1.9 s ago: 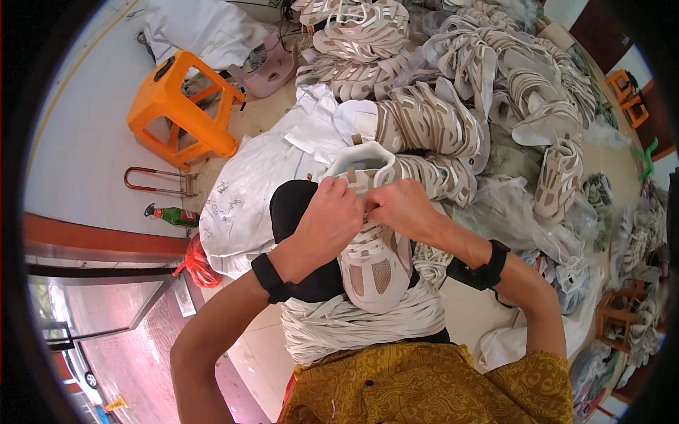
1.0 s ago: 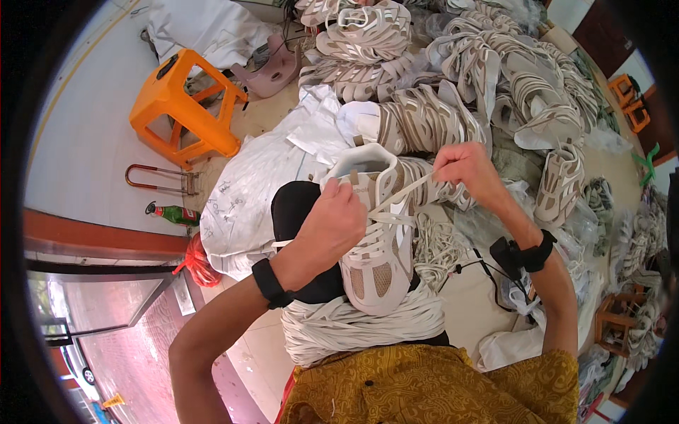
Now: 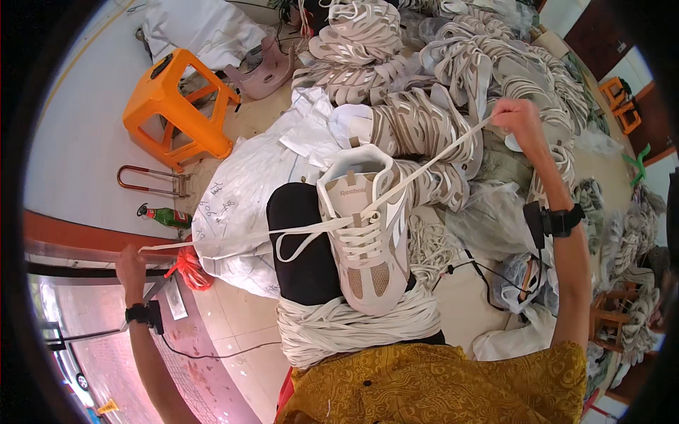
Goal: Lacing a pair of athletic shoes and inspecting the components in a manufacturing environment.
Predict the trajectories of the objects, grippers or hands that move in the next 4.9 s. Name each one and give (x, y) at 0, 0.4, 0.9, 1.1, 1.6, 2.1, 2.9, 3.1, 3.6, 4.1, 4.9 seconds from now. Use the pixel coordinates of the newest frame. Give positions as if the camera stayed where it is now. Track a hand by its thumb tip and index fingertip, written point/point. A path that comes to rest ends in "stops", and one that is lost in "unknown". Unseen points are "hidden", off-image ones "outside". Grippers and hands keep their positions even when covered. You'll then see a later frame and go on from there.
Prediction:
left hand: (137, 252)/(133, 253) (358, 231)/(363, 223) (357, 221)/(363, 213) (352, 226)/(356, 218) (360, 219)/(360, 214) (353, 212)/(353, 210) (317, 222)/(319, 217) (328, 224)/(324, 222) (302, 208)/(298, 210) (284, 186)/(284, 183) (329, 240)/(328, 230)
right hand: (497, 120)/(499, 123) (414, 199)/(413, 190) (372, 225)/(374, 219) (380, 225)/(379, 217) (367, 227)/(368, 218) (377, 220)/(377, 210) (380, 225)/(381, 223) (382, 221)/(384, 222) (375, 218)/(376, 216) (380, 206)/(382, 205) (445, 177)/(450, 176)

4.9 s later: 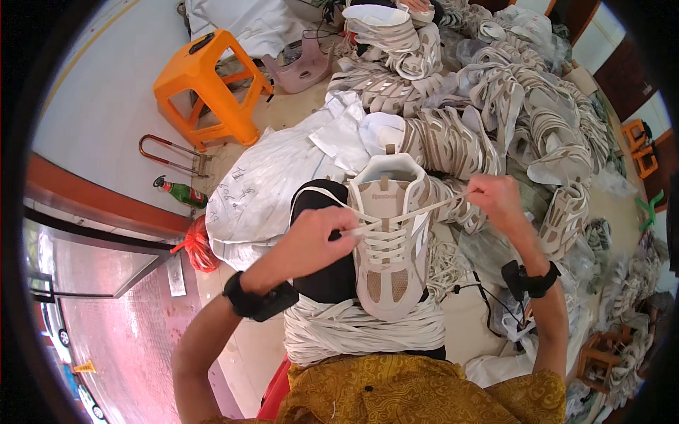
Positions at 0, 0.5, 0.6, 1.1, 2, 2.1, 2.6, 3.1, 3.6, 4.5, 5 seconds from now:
left hand: (354, 240)/(354, 230) (386, 214)/(392, 203) (388, 212)/(394, 204) (374, 212)/(381, 210) (369, 220)/(367, 218) (367, 212)/(366, 211) (356, 211)/(363, 213) (369, 211)/(381, 212) (376, 223)/(371, 229) (375, 227)/(379, 221) (361, 227)/(363, 216)
right hand: (470, 196)/(474, 196) (508, 193)/(512, 192) (497, 196)/(499, 193) (382, 225)/(381, 210) (390, 224)/(390, 212) (387, 227)/(390, 216) (391, 221)/(399, 214) (393, 209)/(404, 210) (394, 213)/(404, 211) (460, 197)/(463, 201) (454, 197)/(457, 199)

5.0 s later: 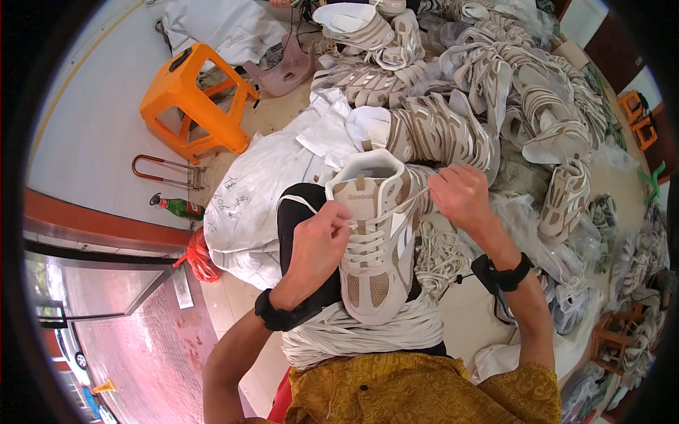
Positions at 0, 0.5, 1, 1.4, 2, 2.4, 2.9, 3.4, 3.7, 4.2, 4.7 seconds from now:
flat cream shoelace: (366, 235) (372, 233) (372, 233) (368, 235) (360, 241) (354, 245) (355, 249) (366, 241) (368, 240) (369, 236) (369, 234)
left hand: (344, 228)/(345, 216) (347, 223)/(352, 212) (347, 230)/(347, 225) (341, 231)/(339, 230) (327, 235)/(325, 230) (337, 231)/(337, 225) (342, 231)/(347, 225) (344, 239)/(347, 241) (353, 237)/(350, 230) (345, 228)/(346, 223) (315, 219)/(319, 212)
right hand: (440, 188)/(443, 190) (448, 186)/(454, 193) (461, 183)/(459, 183) (454, 190)/(450, 187) (364, 221)/(367, 219) (367, 238)/(366, 233) (362, 241)/(364, 235) (389, 226)/(384, 216) (398, 223)/(390, 208) (426, 206)/(425, 204) (441, 204)/(438, 202)

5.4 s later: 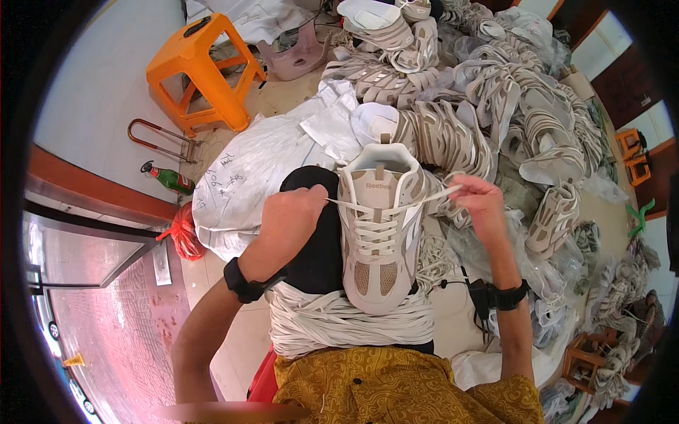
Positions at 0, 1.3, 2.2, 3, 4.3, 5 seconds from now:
left hand: (314, 207)/(315, 203) (113, 186)/(115, 182) (348, 226)/(353, 215) (350, 213)/(343, 211) (375, 210)/(372, 205) (188, 144)/(198, 134)
right hand: (464, 195)/(457, 180) (571, 206)/(571, 200) (367, 231)/(363, 225) (405, 221)/(407, 220) (403, 218)/(398, 194) (538, 165)/(530, 165)

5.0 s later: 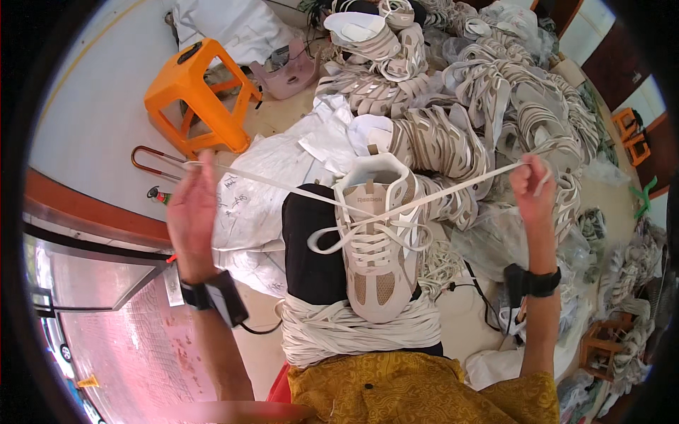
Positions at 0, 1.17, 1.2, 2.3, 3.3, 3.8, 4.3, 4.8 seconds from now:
flat cream shoelace: (371, 231) (373, 233) (372, 234) (368, 235) (370, 233) (370, 234) (363, 243) (371, 240)
left hand: (189, 173)/(197, 163) (349, 243)/(343, 235) (349, 243)/(345, 235) (247, 182)/(251, 177) (112, 197)/(115, 197) (310, 199)/(316, 198) (335, 222)/(337, 215) (342, 232)/(344, 222)
right hand: (529, 160)/(521, 161) (555, 166)/(547, 165) (555, 167)/(546, 165) (568, 177)/(562, 176) (595, 191)/(592, 185) (450, 191)/(445, 188) (360, 230)/(368, 227) (401, 221)/(402, 220)

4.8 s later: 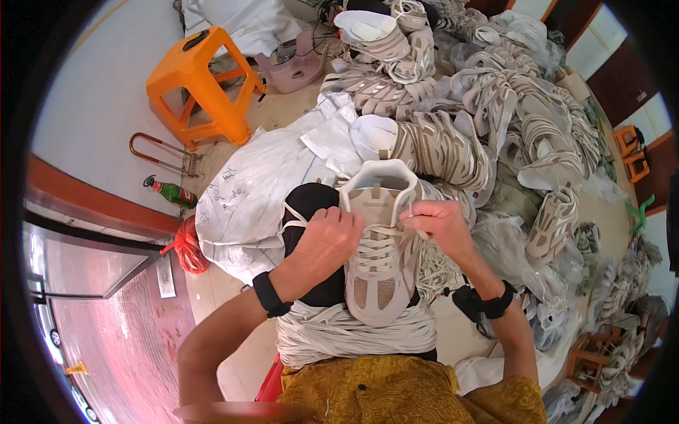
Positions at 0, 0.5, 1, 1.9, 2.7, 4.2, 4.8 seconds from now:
beige and white sneaker upper: (379, 242) (384, 242) (384, 243) (384, 245) (397, 245) (382, 238) (378, 240)
left hand: (346, 234)/(349, 224) (358, 217)/(358, 215) (385, 215)/(384, 215) (388, 217)/(395, 215) (356, 210)/(362, 215) (288, 177)/(293, 173) (339, 211)/(341, 208)
right hand: (406, 227)/(407, 227) (410, 225)/(408, 232) (404, 228)/(411, 228) (403, 226)/(406, 223) (382, 243)/(377, 218) (414, 212)/(413, 211) (373, 238)/(376, 235)

